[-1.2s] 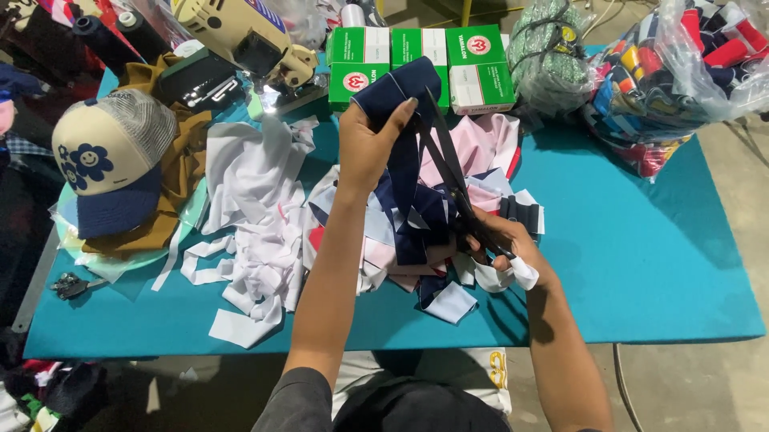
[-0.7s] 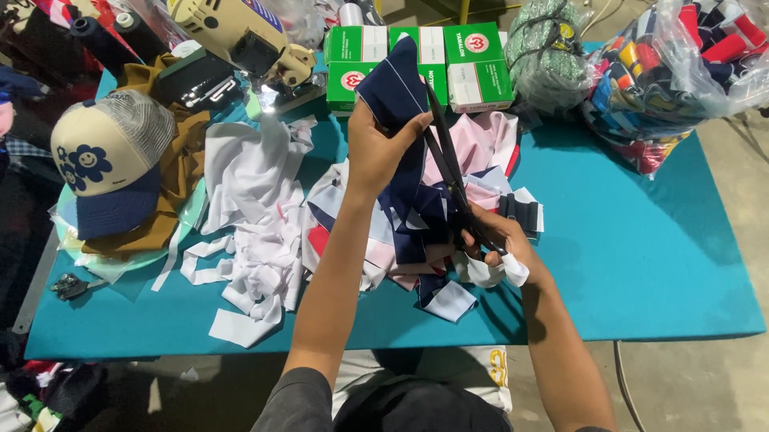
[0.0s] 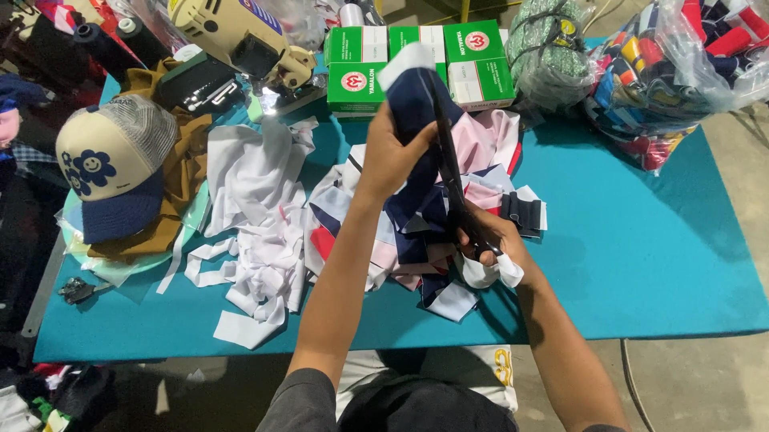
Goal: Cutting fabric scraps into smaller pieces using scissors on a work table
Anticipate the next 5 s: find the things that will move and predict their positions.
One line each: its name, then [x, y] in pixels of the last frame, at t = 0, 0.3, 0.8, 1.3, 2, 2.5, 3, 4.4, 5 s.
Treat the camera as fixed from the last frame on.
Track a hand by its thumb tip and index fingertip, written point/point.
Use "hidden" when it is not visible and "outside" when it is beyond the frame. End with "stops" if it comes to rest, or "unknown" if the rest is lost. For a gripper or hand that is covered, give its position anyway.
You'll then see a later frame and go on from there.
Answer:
navy fabric strip with white end: [416, 126] [424, 137] [422, 135] [416, 139] [413, 138] [412, 137] [419, 139] [439, 149] [443, 147]
left hand: [441, 123]/[426, 101] [413, 107]/[427, 112] [407, 102]/[417, 92] [382, 102]/[398, 99] [381, 107]/[369, 85] [380, 106]/[359, 89] [387, 105]/[394, 93] [415, 122]/[408, 96] [422, 117]/[431, 92]
right hand: [474, 255]/[450, 209] [475, 257]/[457, 200] [474, 259]/[455, 197] [468, 261]/[451, 203] [461, 254]/[454, 203] [453, 253]/[452, 202] [468, 260]/[447, 207] [463, 249]/[457, 199] [467, 250]/[457, 197]

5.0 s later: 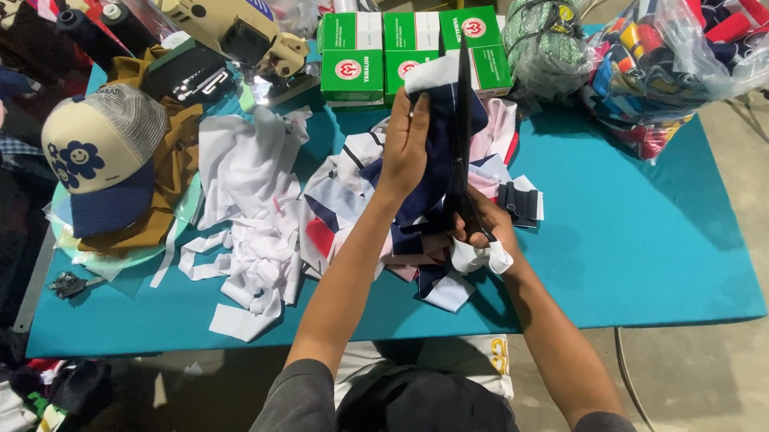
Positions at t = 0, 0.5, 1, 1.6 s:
large black scissors: [459, 178] [462, 177] [472, 174] [475, 172]
navy fabric strip with white end: [440, 136] [445, 140] [456, 146] [459, 150]
left hand: [418, 105]/[427, 79] [419, 120]/[422, 94] [443, 113]/[456, 90] [440, 127]/[450, 106]
right hand: [464, 240]/[453, 187] [453, 235]/[456, 225] [470, 232]/[455, 206] [464, 225]/[460, 210]

